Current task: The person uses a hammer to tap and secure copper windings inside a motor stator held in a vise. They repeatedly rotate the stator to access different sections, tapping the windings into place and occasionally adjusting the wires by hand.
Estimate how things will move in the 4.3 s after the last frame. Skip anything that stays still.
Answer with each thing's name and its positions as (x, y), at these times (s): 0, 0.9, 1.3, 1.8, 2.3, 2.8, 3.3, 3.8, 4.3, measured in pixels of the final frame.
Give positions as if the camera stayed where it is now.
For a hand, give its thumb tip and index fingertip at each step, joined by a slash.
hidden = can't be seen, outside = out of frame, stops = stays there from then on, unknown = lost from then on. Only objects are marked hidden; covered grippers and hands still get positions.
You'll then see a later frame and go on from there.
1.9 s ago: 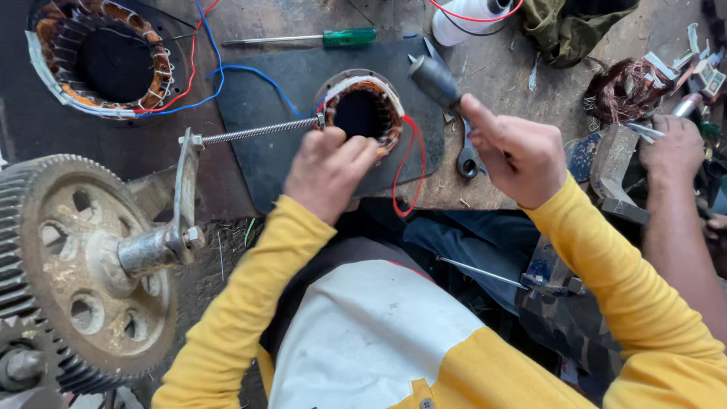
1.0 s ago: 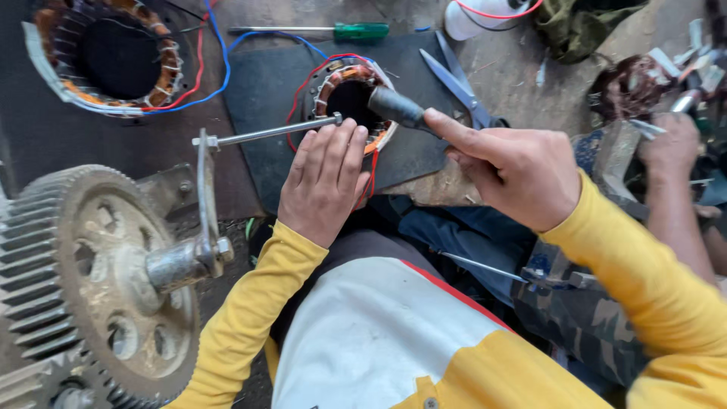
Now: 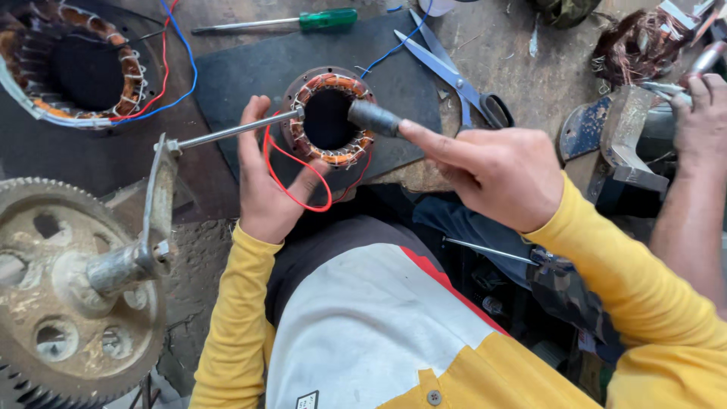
small copper-wound stator with red and blue leads: (329, 118) (344, 123) (354, 134) (340, 135) (347, 140) (331, 135) (325, 131) (325, 123) (325, 123)
dark-headed metal tapping hammer: (402, 130) (399, 130) (404, 143) (391, 157) (381, 171) (325, 179) (355, 173) (402, 82) outside
left hand: (324, 162)/(253, 97) (339, 173)/(294, 76) (370, 175)/(309, 103) (340, 180)/(311, 75) (343, 177)/(316, 74) (351, 163)/(289, 106) (319, 191)/(276, 76) (292, 202)/(245, 112) (308, 206)/(304, 202)
right hand: (440, 165)/(402, 126) (431, 152)/(375, 127) (407, 189)/(390, 153) (378, 196)/(384, 159) (378, 194)/(392, 166) (327, 201)/(332, 161) (387, 192)/(340, 174) (429, 114)/(392, 77) (346, 124)/(341, 86)

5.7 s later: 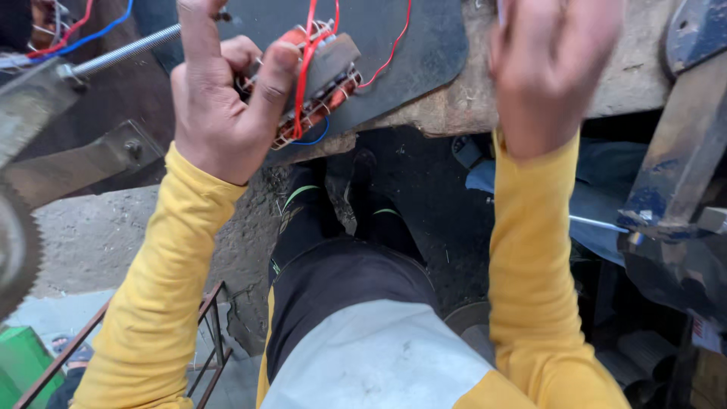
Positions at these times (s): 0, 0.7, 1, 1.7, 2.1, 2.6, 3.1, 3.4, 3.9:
small copper-wound stator with red and blue leads: (307, 84) (307, 101) (301, 101) (323, 79) (371, 26) (350, 12) stops
green-handled screwdriver: hidden (339, 124) (331, 125) (428, 187) (530, 169) (650, 65) outside outside outside
left hand: (286, 52)/outside (268, 87)/(248, 99) (287, 82)/(259, 98) (317, 45)/(282, 69) (445, 67)/(408, 72) outside outside outside outside
right hand: outside (363, 164)/(350, 124) (365, 170)/(341, 125) (422, 195)/(420, 151) (517, 172)/(529, 133) (657, 46)/(652, 27) outside outside outside

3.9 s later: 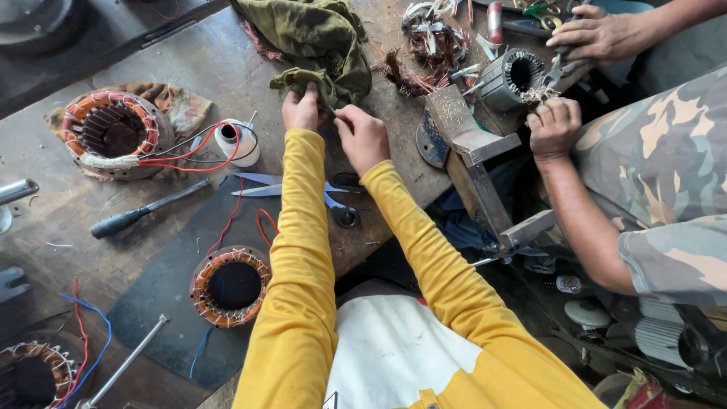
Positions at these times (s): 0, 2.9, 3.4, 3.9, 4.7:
small copper-wound stator with red and blue leads: (232, 286) hidden (241, 351) (238, 351) (235, 350)
right hand: (332, 113)/(335, 107) (312, 379)/(288, 359) (316, 369)/(287, 357) (302, 364)/(281, 358) (305, 382)/(285, 365)

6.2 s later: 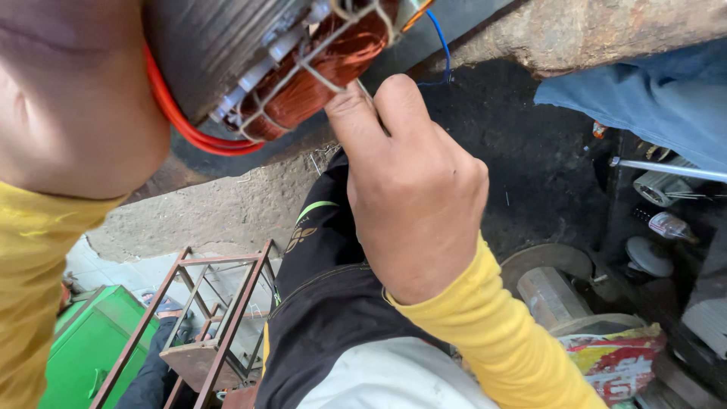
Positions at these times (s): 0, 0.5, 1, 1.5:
small copper-wound stator with red and blue leads: (273, 57) (269, 52) (248, 33) (220, 50)
left hand: (121, 42)/outside (104, 42)/outside (96, 50)/outside (94, 46)/outside
right hand: (369, 122)/(332, 68) (355, 113)/(321, 70) (363, 133)/(341, 60) (367, 145)/(325, 70)

